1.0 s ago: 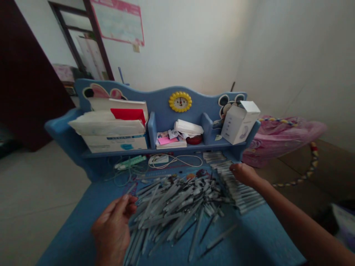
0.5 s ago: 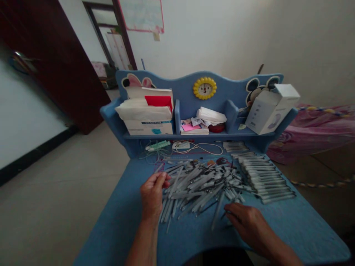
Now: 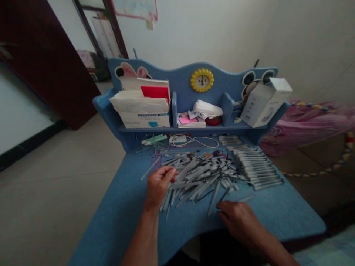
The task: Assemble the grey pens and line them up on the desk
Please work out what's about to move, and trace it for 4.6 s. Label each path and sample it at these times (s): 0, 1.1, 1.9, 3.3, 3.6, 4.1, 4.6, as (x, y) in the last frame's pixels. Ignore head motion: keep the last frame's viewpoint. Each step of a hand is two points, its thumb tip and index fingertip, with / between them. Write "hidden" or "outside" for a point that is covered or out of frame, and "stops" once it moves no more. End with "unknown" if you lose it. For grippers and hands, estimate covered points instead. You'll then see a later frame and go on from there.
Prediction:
grey pen: (214, 199) hidden (225, 205) (240, 177) (254, 175) (263, 179) (272, 183)
left hand: (175, 171)/(177, 172) (216, 196)/(217, 195) (213, 199)/(215, 199) (212, 194)/(214, 191) (212, 195)/(214, 189) (215, 201)/(217, 198) (216, 201)/(216, 197)
right hand: (223, 212)/(220, 216) (240, 222)/(238, 228) (239, 207)/(235, 210) (248, 182)/(246, 185) (254, 177)/(253, 182) (252, 180)/(252, 186) (234, 196)/(226, 191)

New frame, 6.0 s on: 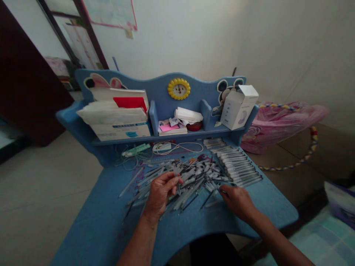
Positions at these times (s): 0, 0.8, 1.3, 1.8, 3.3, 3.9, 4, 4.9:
grey pen: hidden (220, 181) (205, 166) (179, 164) (181, 179) stops
left hand: (179, 179)/(180, 176) (179, 179)/(180, 177) (179, 180)/(181, 178) (175, 174)/(178, 174) (178, 189)/(181, 192) (180, 189)/(183, 191) (180, 190)/(183, 191) (180, 183)/(182, 186)
right hand: (223, 191)/(221, 194) (222, 184)/(220, 186) (202, 177)/(201, 178) (183, 162)/(180, 161) (184, 175)/(194, 183) (187, 179)/(190, 182) (186, 178)/(191, 183) (186, 173)/(192, 180)

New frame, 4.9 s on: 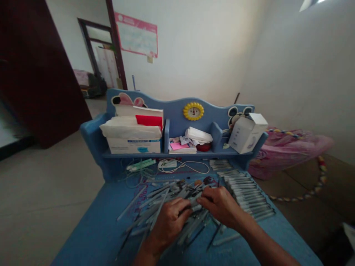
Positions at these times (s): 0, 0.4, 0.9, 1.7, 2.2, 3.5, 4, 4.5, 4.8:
grey pen: (194, 203) (194, 199) (194, 198) (226, 173) (228, 168) (226, 171) (225, 172) (224, 172) hidden
left hand: (191, 210)/(193, 214) (190, 205)/(193, 207) (192, 203)/(192, 204) (191, 201)/(189, 197) (191, 200)/(191, 202) (190, 201)/(191, 202) (191, 202)/(192, 203) stops
right hand: (199, 198)/(204, 207) (199, 194)/(205, 208) (199, 192)/(205, 209) (226, 176)/(225, 175) (230, 173)/(231, 170) (235, 174)/(228, 173) unknown

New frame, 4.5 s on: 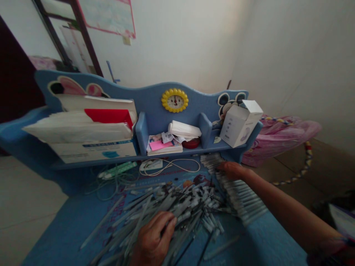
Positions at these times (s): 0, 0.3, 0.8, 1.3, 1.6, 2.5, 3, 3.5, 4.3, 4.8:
left hand: (174, 220)/(177, 220) (175, 221)/(178, 222) (175, 221)/(177, 222) (176, 221)/(179, 223) (177, 221)/(180, 222) (179, 223)/(182, 227) stops
right hand: (228, 173)/(219, 171) (219, 174)/(216, 169) (218, 173)/(216, 168) (219, 172)/(217, 167) (218, 172)/(216, 167) (213, 170)/(210, 166) (218, 170)/(215, 166) unknown

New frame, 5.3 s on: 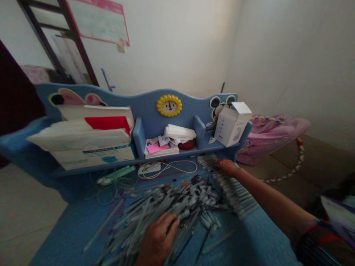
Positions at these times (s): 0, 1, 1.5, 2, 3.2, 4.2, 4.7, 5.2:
left hand: (178, 220)/(181, 222) (178, 220)/(181, 223) (178, 220)/(182, 222) (178, 220)/(181, 221) (177, 216)/(178, 216) outside (141, 236)/(140, 236) (142, 222)/(144, 223)
right hand: (218, 172)/(216, 167) (215, 172)/(213, 168) (215, 171)/(213, 167) (215, 169)/(213, 165) (257, 206)/(255, 196) outside unknown

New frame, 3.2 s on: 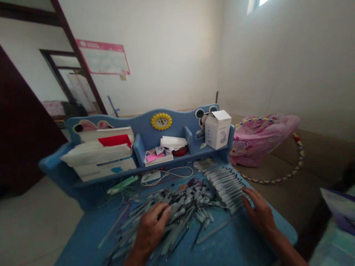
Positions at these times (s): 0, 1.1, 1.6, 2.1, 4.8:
left hand: (170, 209)/(171, 210) outside (143, 231)/(143, 232) (144, 221)/(146, 222) unknown
right hand: (243, 198)/(241, 191) outside/(224, 258) unknown

